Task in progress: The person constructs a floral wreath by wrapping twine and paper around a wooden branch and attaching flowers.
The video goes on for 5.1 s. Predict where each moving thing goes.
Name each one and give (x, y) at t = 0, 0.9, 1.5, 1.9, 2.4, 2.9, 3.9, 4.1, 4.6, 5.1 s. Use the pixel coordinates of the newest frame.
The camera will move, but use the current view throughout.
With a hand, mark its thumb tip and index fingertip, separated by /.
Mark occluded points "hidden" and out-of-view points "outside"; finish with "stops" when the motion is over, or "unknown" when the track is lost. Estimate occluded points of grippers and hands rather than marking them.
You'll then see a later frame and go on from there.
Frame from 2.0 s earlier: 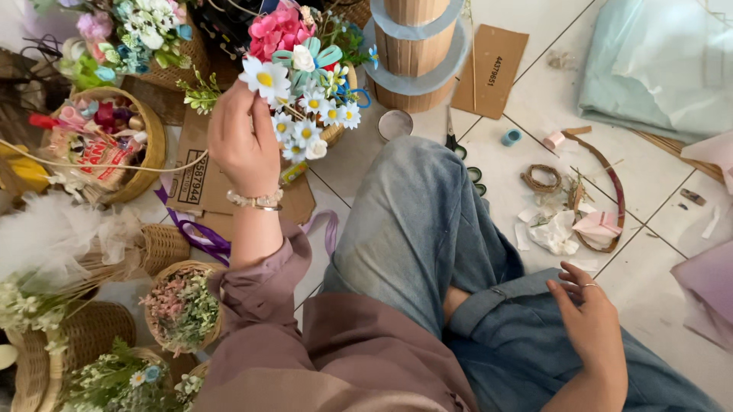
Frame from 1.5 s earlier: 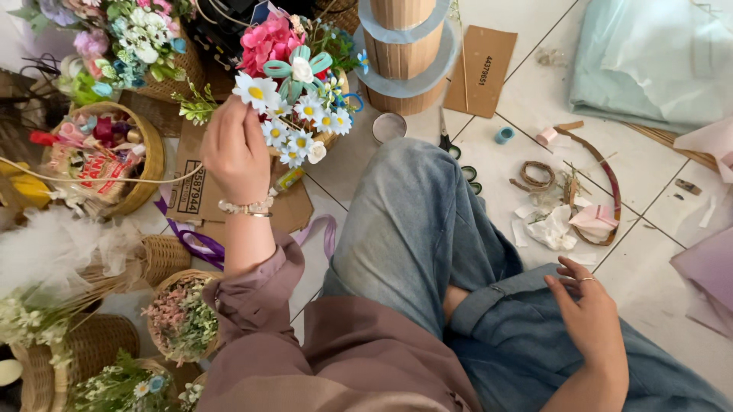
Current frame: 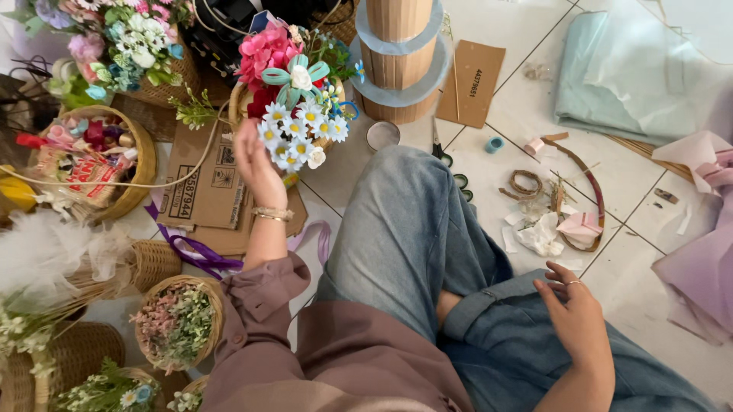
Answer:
left hand: (259, 142)/(249, 121) (330, 140)/(313, 118) (362, 161)/(344, 134) (353, 170)/(329, 146) (351, 158)/(308, 143) (365, 166)/(328, 141) (274, 112)/(247, 98) (294, 123)/(282, 103) (387, 133)/(386, 113) (556, 138)/(548, 119)
right hand: (539, 282)/(544, 264) (539, 283)/(544, 265) (541, 283)/(547, 265) (540, 282)/(546, 264) (539, 283)/(546, 264) (538, 285)/(544, 265) (535, 285)/(542, 265) (535, 284)/(541, 266) (545, 271)/(554, 253) (563, 198)/(580, 182)

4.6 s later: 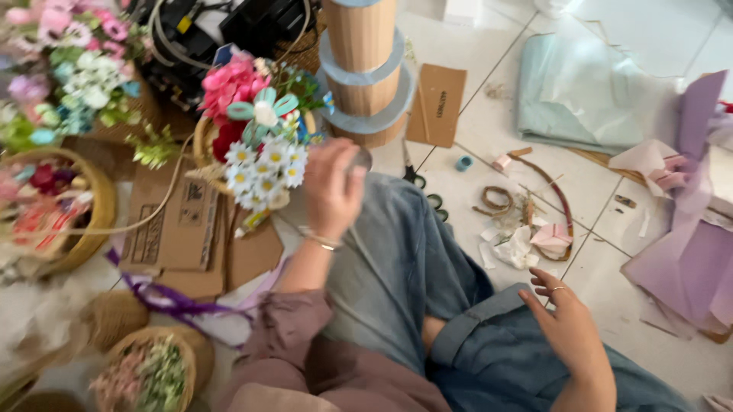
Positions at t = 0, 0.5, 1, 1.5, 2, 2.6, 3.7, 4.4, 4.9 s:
small pink tape roll: (502, 162) (502, 168) (502, 172) (508, 156) (498, 168) (491, 140) (502, 129) stops
small blue tape roll: (463, 164) (463, 164) (463, 164) (463, 164) (463, 164) hidden hidden (483, 144) (483, 126)
left hand: (357, 168)/(355, 147) (520, 156)/(511, 137) (502, 204)/(505, 188) (513, 116)/(506, 82) (487, 184)/(494, 183) (485, 145)/(489, 122) (467, 171)/(473, 157) (486, 165)/(479, 157) (504, 209)/(503, 188)
right hand: (523, 291)/(530, 271) (533, 213)/(546, 197) (509, 230)/(519, 220) (512, 221)/(533, 203) (508, 223)/(524, 206) (515, 219)/(529, 204) (514, 219)/(525, 206) (516, 218)/(527, 204) (524, 222)/(544, 217)

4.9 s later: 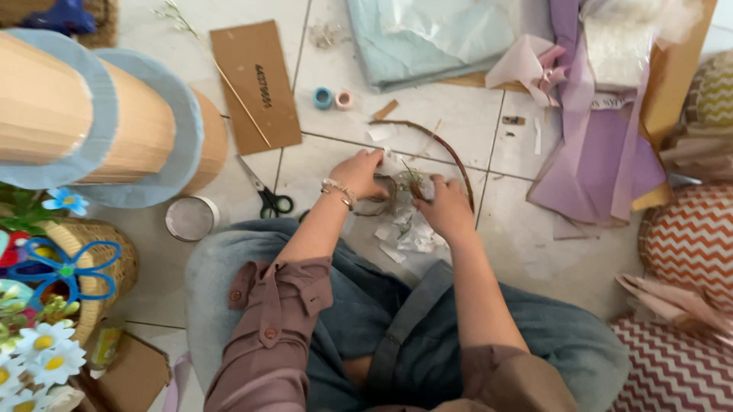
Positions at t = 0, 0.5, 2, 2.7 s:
coil of brown twine: (377, 193) (377, 193) (426, 153) (414, 171)
left hand: (387, 195)/(378, 165) (372, 172)/(376, 156) (410, 147)/(404, 139) (409, 154)/(413, 147)
right hand: (413, 202)/(432, 182) (417, 188)/(427, 180) (427, 167)/(435, 162) (415, 173)/(418, 169)

